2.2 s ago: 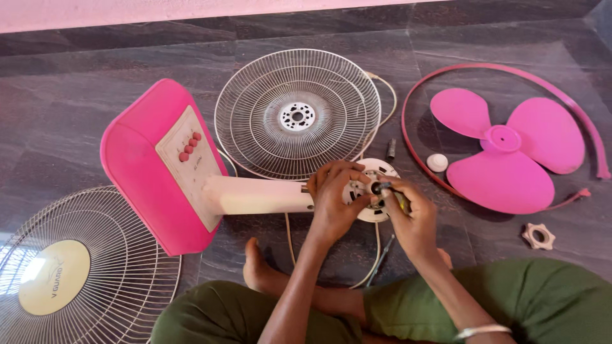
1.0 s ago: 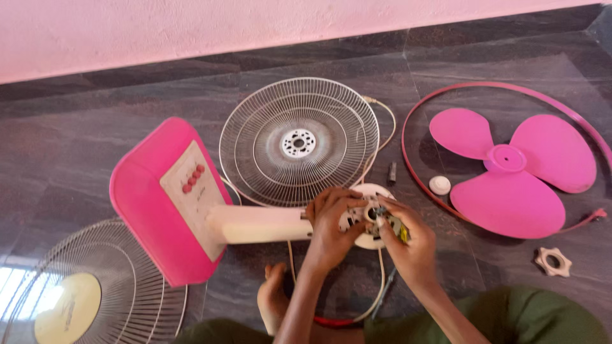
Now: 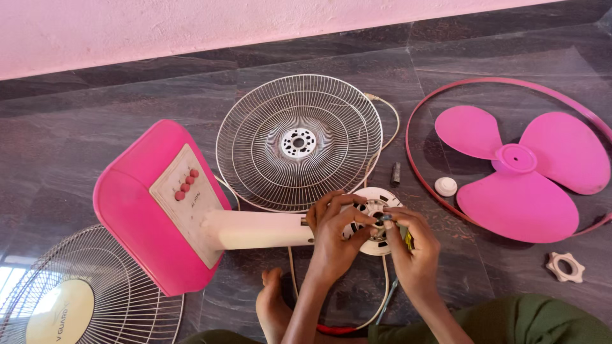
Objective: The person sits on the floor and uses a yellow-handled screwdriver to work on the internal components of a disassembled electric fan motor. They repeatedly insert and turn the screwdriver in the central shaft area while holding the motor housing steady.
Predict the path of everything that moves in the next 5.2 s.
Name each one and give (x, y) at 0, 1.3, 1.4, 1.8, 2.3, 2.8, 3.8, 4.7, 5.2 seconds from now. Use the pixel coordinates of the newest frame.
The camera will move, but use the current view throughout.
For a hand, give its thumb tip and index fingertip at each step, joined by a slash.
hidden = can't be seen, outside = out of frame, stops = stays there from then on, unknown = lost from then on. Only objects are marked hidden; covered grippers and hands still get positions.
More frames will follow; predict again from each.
right hand: (388, 224)/(387, 220) (389, 225)/(388, 218) (391, 225)/(388, 218) (390, 225)/(389, 218) (390, 225)/(385, 211) (391, 222)/(391, 205) (389, 225)/(391, 210) (377, 228)/(390, 214) (385, 223)/(384, 211)

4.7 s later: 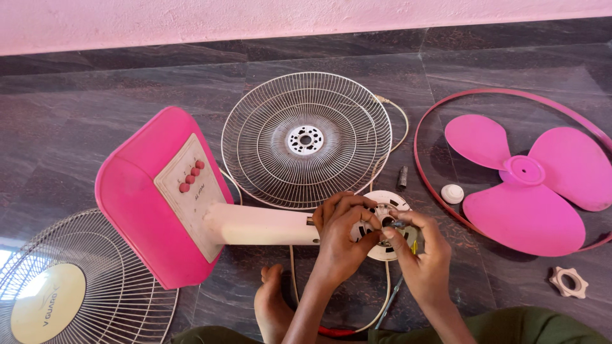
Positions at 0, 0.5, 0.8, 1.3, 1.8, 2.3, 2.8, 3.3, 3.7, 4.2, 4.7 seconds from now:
left hand: (384, 237)/(377, 232) (385, 237)/(379, 234) (384, 236)/(378, 223) (386, 236)/(380, 219) (385, 236)/(380, 218) (386, 236)/(382, 216) (386, 236)/(379, 209) (382, 235)/(383, 226) (384, 233)/(374, 219) (387, 237)/(384, 221) (384, 235)/(383, 231)
right hand: (387, 231)/(400, 218) (395, 227)/(395, 214) (396, 228)/(401, 215) (395, 228)/(402, 213) (395, 227)/(400, 214) (402, 223)/(401, 205) (411, 225)/(404, 211) (400, 228)/(404, 208) (390, 229)/(399, 211) (411, 221)/(411, 208) (393, 232)/(399, 211)

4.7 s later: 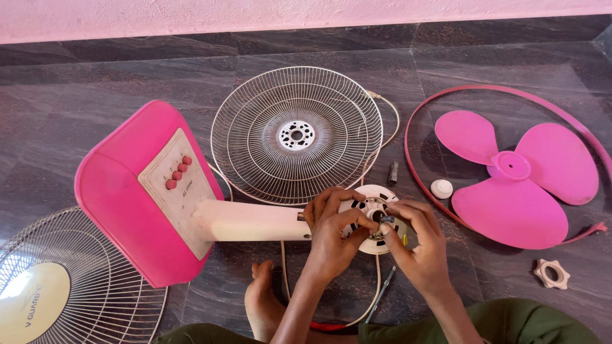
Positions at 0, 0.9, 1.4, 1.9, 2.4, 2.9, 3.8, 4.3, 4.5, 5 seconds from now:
left hand: (375, 232)/(374, 228) (376, 231)/(371, 225) (378, 232)/(373, 213) stops

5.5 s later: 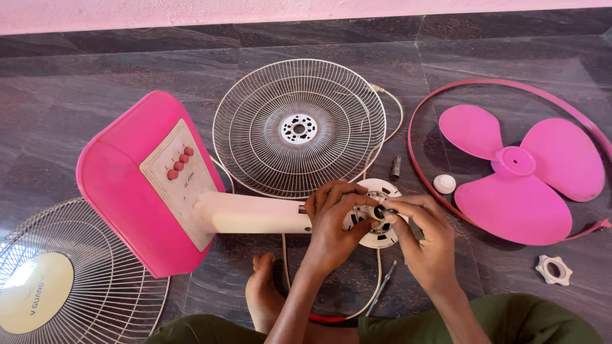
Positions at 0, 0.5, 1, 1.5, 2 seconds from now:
left hand: (378, 226)/(376, 205) (375, 226)/(375, 215) (376, 226)/(367, 216) (377, 226)/(373, 208) (377, 226)/(375, 215)

